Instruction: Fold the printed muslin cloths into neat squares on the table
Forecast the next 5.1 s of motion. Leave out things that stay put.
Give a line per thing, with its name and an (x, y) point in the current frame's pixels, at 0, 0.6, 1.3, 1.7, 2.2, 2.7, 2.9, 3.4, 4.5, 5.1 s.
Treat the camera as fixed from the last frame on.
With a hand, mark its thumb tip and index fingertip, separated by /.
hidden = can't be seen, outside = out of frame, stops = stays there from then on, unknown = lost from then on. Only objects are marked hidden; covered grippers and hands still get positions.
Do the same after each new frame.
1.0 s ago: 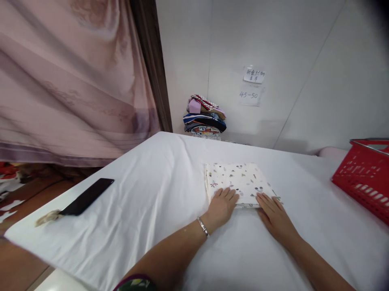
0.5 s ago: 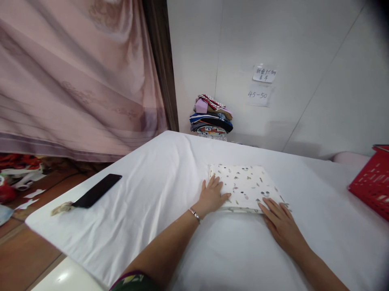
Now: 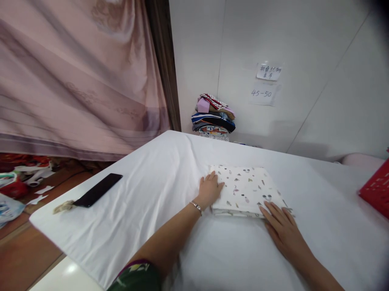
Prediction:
left hand: (223, 183)/(219, 178) (216, 170)/(212, 170) (216, 166)/(212, 170) (212, 165)/(211, 168) (236, 187)/(230, 175) (237, 190)/(229, 179) (237, 190)/(229, 179) (239, 184)/(228, 172) (219, 186)/(218, 182) (213, 215)/(213, 203)
right hand: (268, 224)/(260, 209) (268, 225)/(261, 209) (268, 225)/(261, 209) (268, 225)/(260, 208) (269, 223)/(260, 207) (267, 207)/(260, 191) (254, 181)/(253, 171) unknown

